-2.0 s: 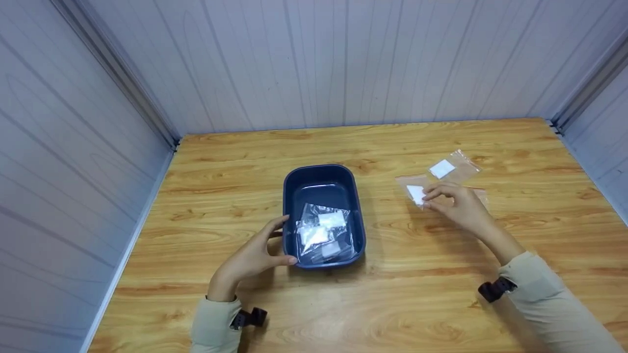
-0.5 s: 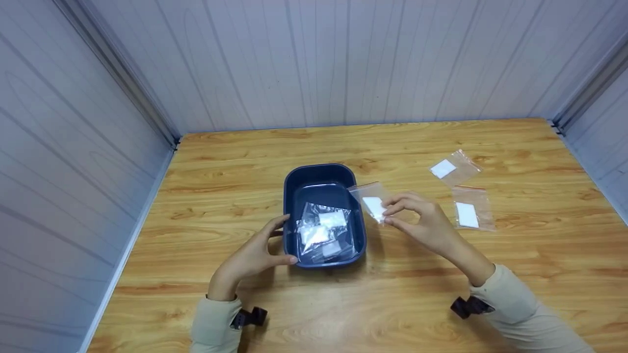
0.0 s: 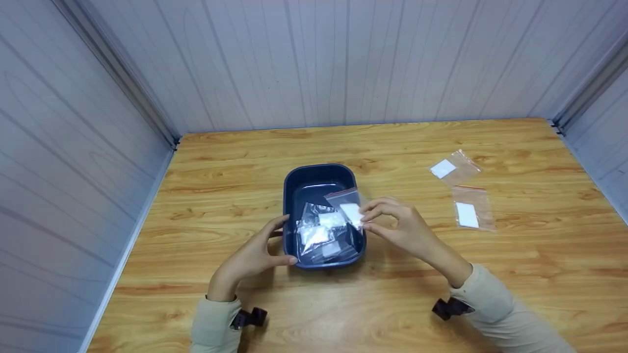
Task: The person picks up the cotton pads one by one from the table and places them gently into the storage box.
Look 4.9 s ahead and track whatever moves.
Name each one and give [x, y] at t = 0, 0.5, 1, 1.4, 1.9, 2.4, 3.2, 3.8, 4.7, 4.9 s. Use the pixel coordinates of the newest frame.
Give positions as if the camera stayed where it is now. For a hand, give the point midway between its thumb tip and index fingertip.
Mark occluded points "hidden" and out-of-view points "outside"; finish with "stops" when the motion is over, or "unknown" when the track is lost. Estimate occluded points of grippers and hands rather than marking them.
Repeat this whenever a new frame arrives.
cotton pad in clear zip bag: [348, 211] [331, 217] [323, 222] [322, 226] [325, 231] stops
right hand: [359, 224] [341, 228] [331, 229] [330, 229] [335, 225] [352, 218] [388, 211] [415, 208] [444, 205] [450, 205]

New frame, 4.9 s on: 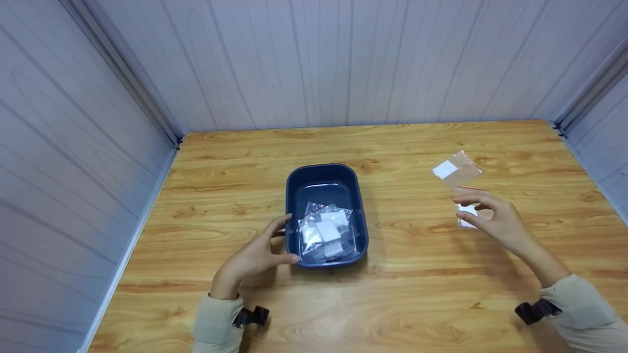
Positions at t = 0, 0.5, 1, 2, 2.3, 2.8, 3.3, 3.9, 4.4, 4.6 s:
cotton pad in clear zip bag: [472, 210] [472, 210] [472, 210] [472, 210] [473, 209] [470, 205] [468, 204] [466, 205] [463, 207] [459, 208]
right hand: [452, 206] [465, 205] [473, 208] [478, 215] [477, 216] [474, 212] [475, 216] [475, 214] [473, 211] [471, 210]

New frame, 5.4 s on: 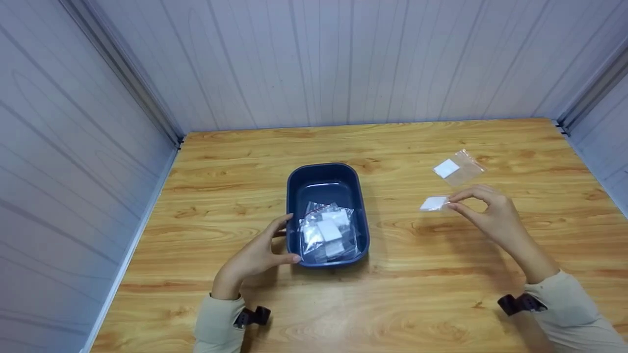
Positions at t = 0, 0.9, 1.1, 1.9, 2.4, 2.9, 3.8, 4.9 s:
cotton pad in clear zip bag: [436, 203] [397, 204] [383, 205] [343, 212] [326, 216] [322, 222] [330, 225] [330, 225]
right hand: [447, 203] [407, 202] [394, 204] [355, 208] [340, 212] [332, 215] [346, 207] [399, 179]

